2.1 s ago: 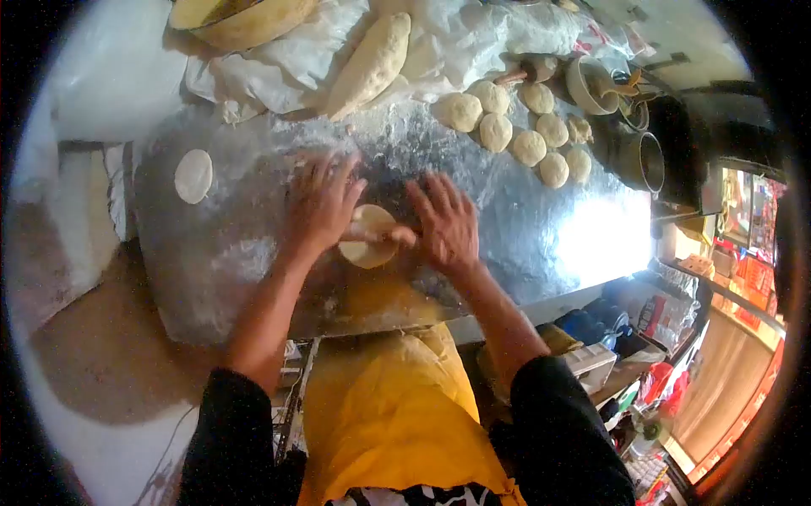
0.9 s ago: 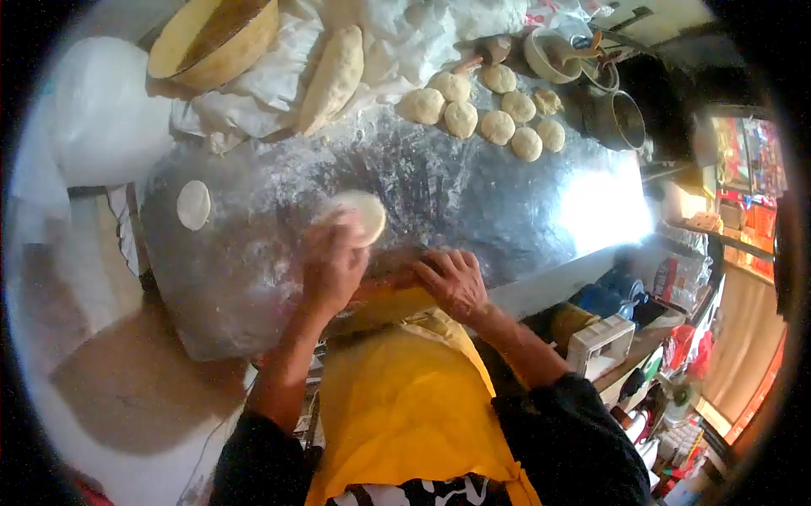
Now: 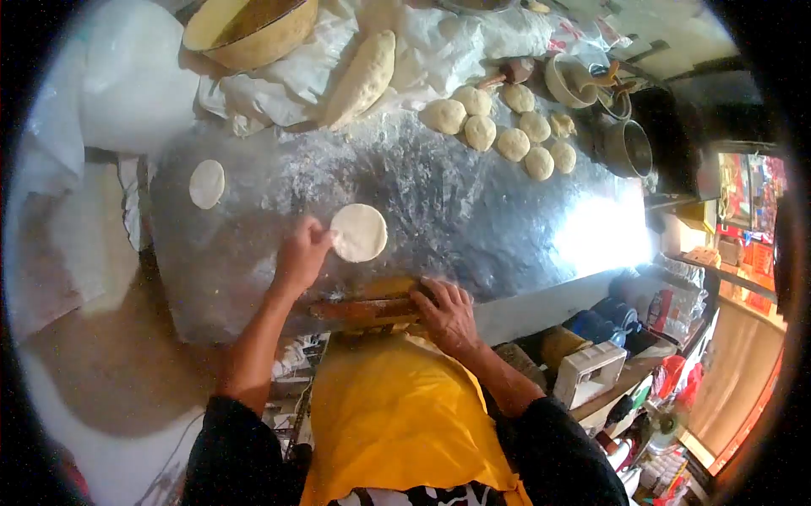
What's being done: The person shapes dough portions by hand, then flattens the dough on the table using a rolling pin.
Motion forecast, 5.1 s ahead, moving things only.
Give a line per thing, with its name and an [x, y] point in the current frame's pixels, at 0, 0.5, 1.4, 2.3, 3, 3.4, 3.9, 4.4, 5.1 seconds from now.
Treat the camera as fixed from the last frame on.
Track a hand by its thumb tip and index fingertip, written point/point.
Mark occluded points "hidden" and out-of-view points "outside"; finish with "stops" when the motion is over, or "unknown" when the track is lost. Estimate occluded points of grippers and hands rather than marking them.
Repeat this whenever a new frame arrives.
wooden rolling pin: [387, 306] [388, 295] [370, 281] [401, 267] [458, 211] [452, 199] [452, 212] [451, 214] [370, 255]
flat dough disc: [359, 233] [363, 229] [347, 247] [278, 220] [207, 182] stops
round dough portion: [444, 116] [444, 116] [444, 116] [444, 116] [442, 122] [369, 137] [365, 237] stops
left hand: [329, 235]/[316, 232] [376, 199]/[364, 168] [316, 246]/[305, 228] [255, 233]/[260, 234] [456, 136]/[464, 108] [376, 153]/[381, 116] [402, 248]/[380, 207] [414, 231]/[382, 181] [356, 230]/[337, 189]
right hand: [422, 315]/[415, 289] [416, 308]/[410, 280] [399, 297]/[390, 273] [436, 276]/[435, 252] [483, 227]/[482, 199] [477, 225]/[482, 196] [486, 248]/[493, 224] [491, 252]/[497, 228] [386, 253]/[404, 207]

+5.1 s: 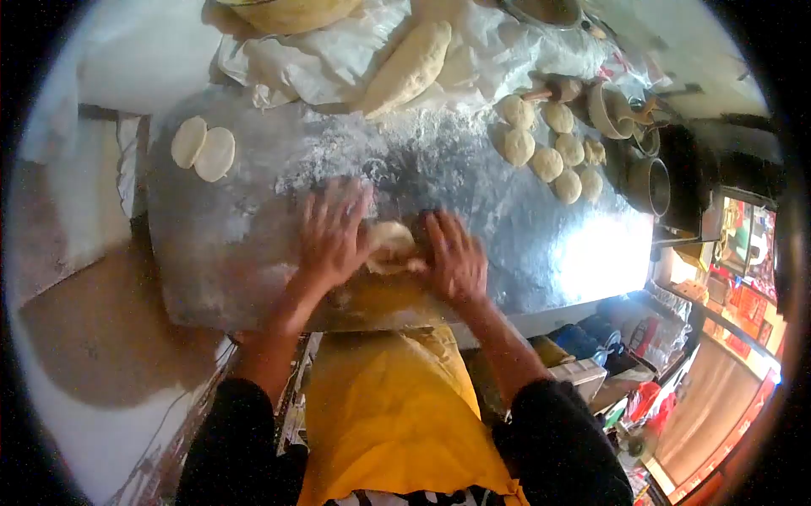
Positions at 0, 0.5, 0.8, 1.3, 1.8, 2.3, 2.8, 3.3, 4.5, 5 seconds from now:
wooden rolling pin: [393, 261] [386, 243] [384, 250] [383, 248] [385, 240] [403, 221] [409, 300] [408, 230] [405, 271] [412, 274]
round dough portion: [389, 247] [381, 248] [379, 246] [376, 257] [375, 250] [391, 214] [388, 240] [393, 237] [373, 246] [376, 251]
left hand: [381, 232]/[367, 184] [359, 192]/[345, 164] [357, 207]/[348, 172] [355, 199]/[350, 174] [354, 234]/[342, 206] [389, 231]/[372, 178] [360, 242]/[348, 236] [387, 199]/[381, 177] [355, 241]/[335, 210] [362, 249]/[351, 240]
right hand: [410, 261]/[434, 214] [411, 246]/[429, 207] [400, 252]/[423, 205] [404, 249]/[431, 200] [395, 237]/[407, 193] [430, 258]/[434, 228] [434, 302]/[431, 276] [431, 241]/[434, 209] [417, 289]/[411, 260] [419, 281]/[415, 261]

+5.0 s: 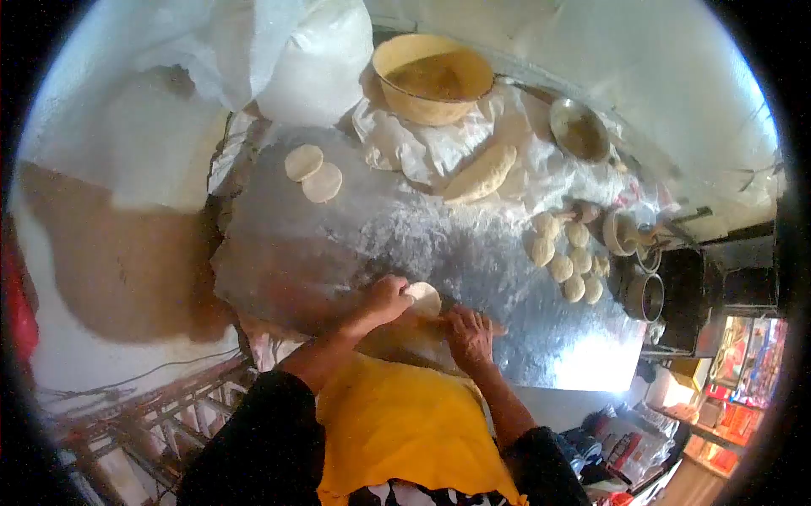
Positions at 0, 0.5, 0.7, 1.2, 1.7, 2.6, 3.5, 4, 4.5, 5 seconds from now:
wooden rolling pin: [444, 324] [477, 308] [477, 305] [492, 302] [535, 319] [546, 325] [495, 325] [491, 320] [497, 306] [489, 325]
flat dough disc: [303, 162] [303, 162] [311, 163] [354, 195] stops
round dough portion: [421, 301] [324, 197] stops
round dough portion: [541, 250] [541, 250] [541, 250] [541, 250] [538, 253] [491, 315] stops
left hand: [412, 295]/[404, 287] [282, 176]/[279, 173] [300, 165]/[292, 165] [334, 161]/[333, 156] [535, 267]/[552, 249] [517, 330]/[516, 287] [478, 306]/[480, 272] [479, 282]/[477, 265] [492, 290]/[493, 283] [487, 303]/[497, 280]
right hand: [447, 331]/[448, 315] [480, 330]/[493, 315] [488, 324]/[499, 311] [506, 325]/[519, 310] [539, 335]/[553, 322] [553, 347]/[565, 330] [496, 333]/[514, 308] [506, 329]/[516, 307] [510, 305]/[524, 281] [491, 337]/[516, 313]

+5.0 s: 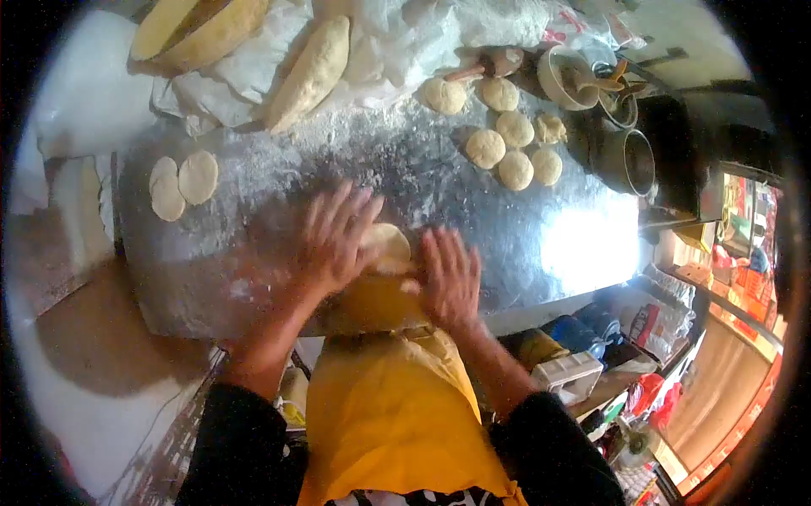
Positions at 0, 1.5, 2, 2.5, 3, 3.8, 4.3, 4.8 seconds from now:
wooden rolling pin: [390, 267] [402, 226] [395, 298] [396, 259] [432, 303] [379, 220] [383, 290] [367, 233]
round dough portion: [384, 248] [390, 227] [386, 234] [383, 237] [367, 245] [377, 214] [376, 229] [374, 229]
left hand: [375, 239]/[377, 203] [378, 239]/[361, 195] [368, 222]/[364, 207] [353, 266]/[359, 223] [373, 237]/[386, 219] [364, 240]/[345, 181] [358, 209]/[355, 198] [366, 257]/[345, 190]
right hand: [403, 279]/[431, 233] [425, 264]/[434, 228] [429, 312]/[427, 288] [416, 278]/[417, 260] [457, 311]/[461, 299] [410, 248]/[422, 208] [423, 305]/[421, 281] [394, 249]/[409, 206]

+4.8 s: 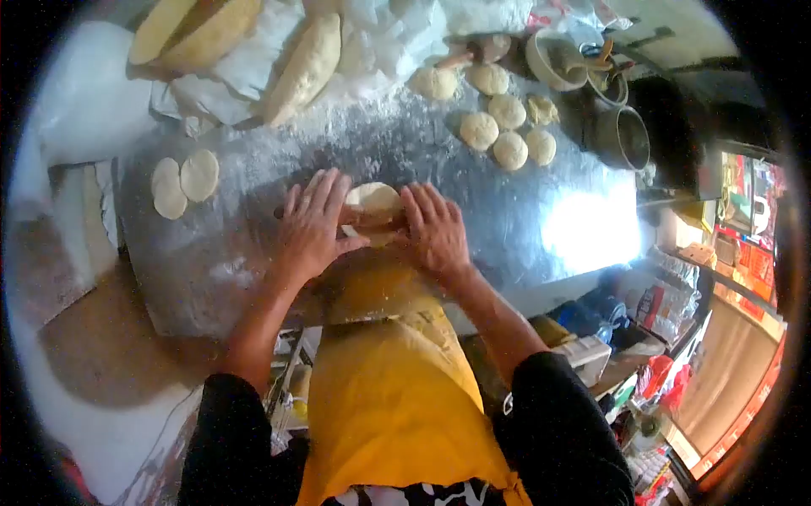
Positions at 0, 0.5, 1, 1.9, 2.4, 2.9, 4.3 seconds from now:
wooden rolling pin: [367, 218] [388, 280] [385, 253] [454, 188] [450, 182] [476, 217] [378, 210]
round dough portion: [374, 213] [371, 236] [377, 236] [198, 198] stops
round dough portion: [436, 83] [436, 83] [436, 83] [438, 87] [365, 137] [369, 225] [374, 214]
left hand: [368, 241]/[344, 177] [343, 224]/[334, 212] [368, 231]/[348, 215] [441, 107]/[444, 81] [379, 147]/[383, 107] [389, 242]/[379, 214] [347, 176]/[341, 138]
right hand: [395, 233]/[407, 190] [418, 285]/[408, 260] [419, 266]/[410, 240] [478, 210]/[485, 179] [475, 205]/[482, 176] [508, 252]/[516, 227] [402, 213]/[421, 168]

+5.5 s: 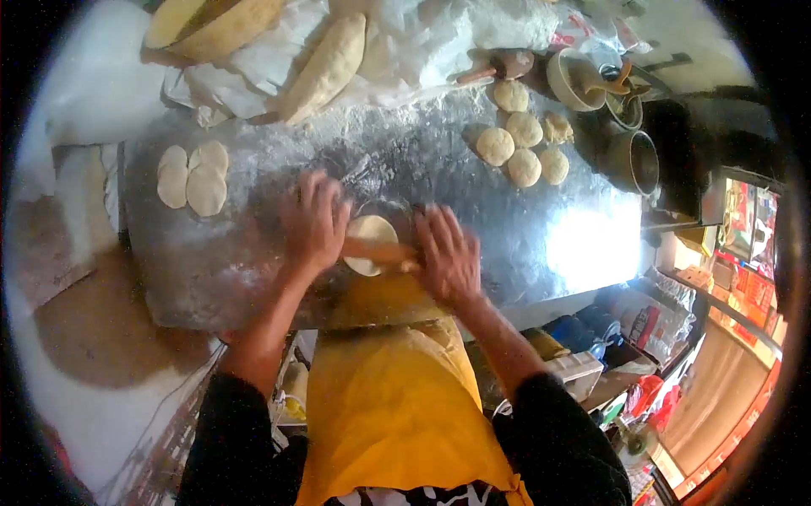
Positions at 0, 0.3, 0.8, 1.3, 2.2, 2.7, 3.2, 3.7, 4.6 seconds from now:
wooden rolling pin: [383, 252] [381, 261] [375, 254] [372, 236] [397, 252] [382, 273] [421, 268] [477, 230] [495, 222]
round dough portion: [370, 245] [372, 241] [362, 255] [361, 249] [375, 220] [374, 244] [261, 215] hidden hidden
round dough portion: [494, 145] [494, 145] [494, 145] [494, 145] [494, 145] [494, 145] [494, 145] [494, 145] [374, 241]
left hand: [347, 203]/[334, 186] [358, 233]/[356, 197] [338, 199]/[325, 178] [338, 230]/[325, 206] [371, 215]/[363, 189] [374, 284]/[343, 226] [243, 240]/[238, 234] [489, 172]/[505, 134] [381, 237]/[378, 204]
right hand: [411, 259]/[422, 225] [395, 276]/[418, 227] [403, 255]/[418, 211] [379, 215]/[395, 168] [424, 267]/[418, 240] [404, 291]/[414, 251] [461, 275]/[458, 257] [482, 247]/[491, 214] [510, 249]/[518, 225]

